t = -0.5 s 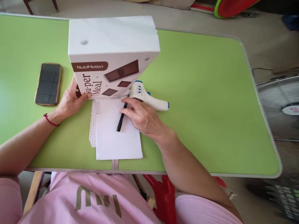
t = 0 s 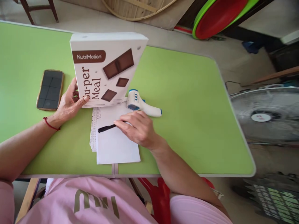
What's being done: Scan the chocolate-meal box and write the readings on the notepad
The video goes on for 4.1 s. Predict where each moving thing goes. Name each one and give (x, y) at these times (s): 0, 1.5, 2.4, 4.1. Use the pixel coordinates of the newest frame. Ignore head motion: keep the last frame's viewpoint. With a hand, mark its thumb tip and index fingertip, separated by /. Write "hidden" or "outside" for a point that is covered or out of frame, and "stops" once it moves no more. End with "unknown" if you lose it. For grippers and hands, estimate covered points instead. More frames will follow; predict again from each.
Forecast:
white NutriMotion Super Meal box: (106, 70) (112, 83) (112, 85) (112, 71)
black pen: (112, 126) (101, 139) (101, 139) (105, 138)
white and blue infrared thermometer: (141, 104) (122, 126) (120, 127) (143, 109)
left hand: (91, 98)/(88, 82) (95, 109)/(94, 93) (99, 111)/(94, 97) (93, 103)/(88, 83)
right hand: (119, 125)/(113, 124) (114, 139)/(113, 133) (114, 139)/(114, 135) (120, 135)/(120, 138)

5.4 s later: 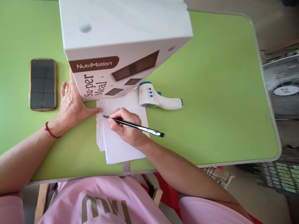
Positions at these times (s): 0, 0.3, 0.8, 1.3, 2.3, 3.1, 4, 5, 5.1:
white NutriMotion Super Meal box: (119, 53) (119, 53) (119, 53) (119, 53) (119, 53) (119, 53) (119, 53) (111, 51) (115, 57)
black pen: (134, 126) (133, 126) (134, 125) (133, 126) (134, 125) (138, 124) (142, 123) (108, 141) (108, 141)
white and blue infrared thermometer: (156, 98) (156, 98) (156, 98) (156, 98) (156, 98) (156, 98) (156, 98) (145, 95) (159, 89)
left hand: (103, 114)/(86, 76) (101, 113)/(85, 77) (100, 113)/(85, 76) (100, 113)/(84, 76) (98, 112)/(84, 77) (98, 112)/(84, 77) (98, 111)/(84, 76) (91, 98)/(71, 67) (93, 100)/(75, 71)
right hand: (108, 119)/(113, 123) (109, 119)/(114, 124) (109, 118)/(114, 123) (109, 119)/(114, 124) (110, 119)/(115, 123) (113, 118)/(118, 122) (114, 117)/(118, 121) (152, 106)/(147, 95) (156, 101)/(158, 89)

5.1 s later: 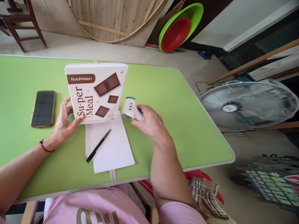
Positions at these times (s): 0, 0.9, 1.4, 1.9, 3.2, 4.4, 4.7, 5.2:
white NutriMotion Super Meal box: (96, 92) (100, 97) (99, 96) (99, 96) (96, 87) stops
black pen: (99, 146) (99, 146) (99, 146) (99, 146) (99, 146) (119, 137) stops
white and blue infrared thermometer: (132, 110) (107, 130) (107, 130) (107, 130) (125, 114) stops
left hand: (84, 117)/(72, 98) (88, 119)/(86, 108) (88, 118)/(86, 109) (87, 118)/(86, 106) (83, 118)/(69, 92) (86, 118)/(76, 93) stops
right hand: (133, 119)/(133, 110) (99, 142)/(103, 141) (99, 142)/(103, 141) (99, 141)/(103, 140) (130, 120)/(128, 109) (100, 135)/(102, 138) (98, 136)/(101, 138) (98, 137)/(101, 138)

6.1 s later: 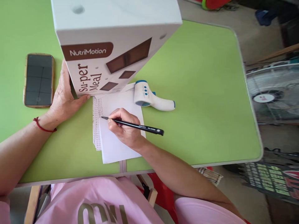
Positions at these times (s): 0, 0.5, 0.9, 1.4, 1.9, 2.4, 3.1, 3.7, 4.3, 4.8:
white NutriMotion Super Meal box: (112, 45) (112, 45) (112, 45) (112, 45) (112, 45) (112, 45) (102, 45) (106, 53) (106, 59) (109, 58)
black pen: (132, 125) (133, 125) (138, 124) (135, 124) (136, 123) (135, 123) (117, 132) (107, 133) stops
white and blue infrared thermometer: (150, 97) (150, 97) (150, 97) (150, 97) (150, 97) (150, 97) (150, 97) (139, 94) (139, 107) (123, 109)
left hand: (93, 99)/(77, 60) (92, 98)/(78, 61) (92, 97)/(77, 64) (91, 94)/(77, 66) (90, 95)/(77, 67) (89, 95)/(78, 64) (91, 91)/(78, 67) (91, 95)/(79, 71) (92, 96)/(83, 77) (94, 96)/(85, 79)
right hand: (108, 121)/(112, 124) (108, 120)/(113, 124) (112, 119)/(115, 122) (110, 119)/(114, 124) (111, 118)/(114, 122) (110, 119)/(113, 123) (118, 115)/(109, 116) (144, 104)/(142, 95) (124, 123)/(125, 121) (112, 125)/(115, 119)

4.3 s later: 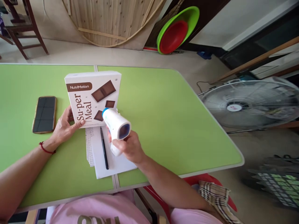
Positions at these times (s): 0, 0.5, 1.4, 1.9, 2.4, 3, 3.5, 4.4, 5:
white NutriMotion Super Meal box: (93, 100) (94, 100) (94, 99) (94, 99) (94, 99) (93, 98) (85, 92) stops
black pen: (104, 147) (104, 147) (104, 147) (104, 147) (104, 147) (104, 147) (104, 147) (104, 147) (112, 138)
white and blue infrared thermometer: (115, 127) (105, 129) (105, 130) (106, 130) (105, 130) (106, 130) (120, 126) (119, 120) (124, 122)
left hand: (86, 121)/(80, 109) (87, 121)/(81, 110) (87, 121)/(81, 109) (87, 121)/(80, 109) (87, 121)/(81, 109) (89, 121)/(83, 108) (82, 117)/(74, 104) (78, 115)/(72, 102) (89, 126)/(69, 98)
right hand: (110, 140)/(111, 138) (101, 141)/(104, 138) (100, 142)/(102, 138) (100, 142)/(102, 138) (99, 144)/(105, 138) (99, 143)/(104, 138) (110, 136)/(118, 132) (114, 129)/(113, 122) (112, 134)/(103, 127)

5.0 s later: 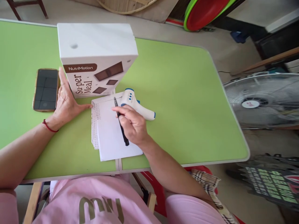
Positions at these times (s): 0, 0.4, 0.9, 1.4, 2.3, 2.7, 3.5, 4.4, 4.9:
black pen: (121, 121) (137, 121) (128, 124) (127, 125) (123, 128) (124, 126) (124, 126) (128, 124) (127, 125)
left hand: (94, 108)/(71, 72) (96, 114)/(72, 74) (98, 111)/(64, 67) (106, 117)/(83, 75) (105, 118)/(79, 75) (105, 118)/(79, 75) (105, 117)/(78, 76) (101, 118)/(76, 77) (102, 119)/(75, 77)
right hand: (119, 117)/(110, 109) (117, 119)/(108, 117) (106, 123)/(109, 121) (106, 122)/(109, 125) (104, 124)/(107, 128) (104, 123)/(109, 126) (105, 124)/(109, 127) (107, 121)/(111, 125) (108, 122)/(111, 126)

